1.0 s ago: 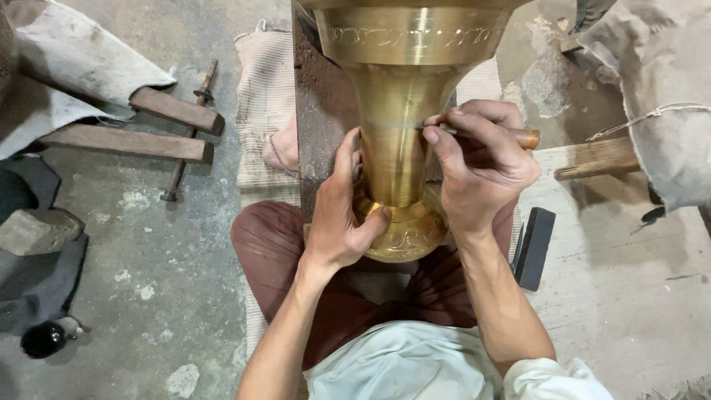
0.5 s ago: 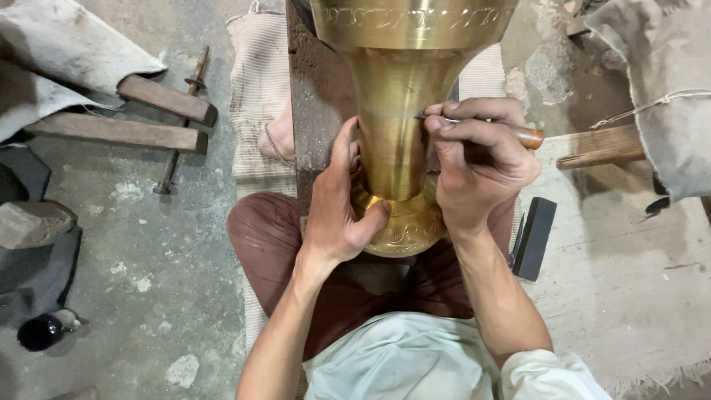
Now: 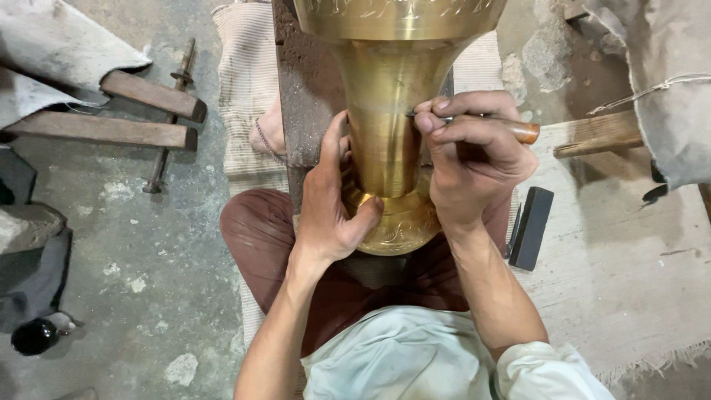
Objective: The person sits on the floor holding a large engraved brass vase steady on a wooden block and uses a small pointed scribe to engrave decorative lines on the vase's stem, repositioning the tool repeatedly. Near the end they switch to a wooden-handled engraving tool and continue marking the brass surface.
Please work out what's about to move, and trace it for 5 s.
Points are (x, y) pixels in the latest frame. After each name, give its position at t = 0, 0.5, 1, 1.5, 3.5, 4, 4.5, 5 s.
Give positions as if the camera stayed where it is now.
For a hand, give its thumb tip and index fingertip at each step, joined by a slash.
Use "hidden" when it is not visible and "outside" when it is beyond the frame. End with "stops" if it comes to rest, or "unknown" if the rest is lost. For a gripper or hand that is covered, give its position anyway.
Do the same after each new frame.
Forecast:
large engraved brass vase: (394, 58) (394, 60) (395, 60) (393, 59) (396, 24) (361, 23) (407, 18) (389, 38)
wooden-handled engraving scribe: (475, 123) (477, 126) (472, 139) (466, 149) hidden hidden hidden (489, 111)
left hand: (372, 199)/(342, 105) (372, 203)/(343, 106) (372, 202)/(342, 109) (370, 202)/(341, 106) (408, 185)/(345, 71) (359, 148)/(365, 96) (386, 143)/(387, 89) (383, 146)/(383, 96)
right hand: (427, 118)/(436, 135) (421, 120)/(436, 141) (417, 133)/(433, 154) (413, 146)/(431, 166) unknown

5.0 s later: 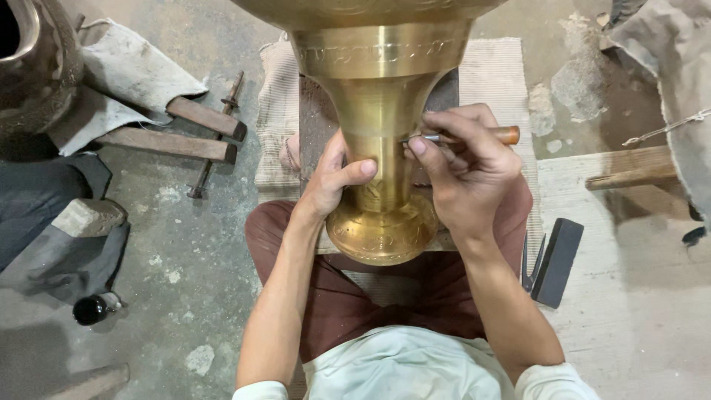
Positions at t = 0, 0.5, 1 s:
left hand: (369, 166)/(381, 123) (375, 180)/(365, 116) (376, 186)/(370, 124)
right hand: (415, 142)/(432, 118) (412, 134)/(423, 125) (406, 135)/(415, 140)

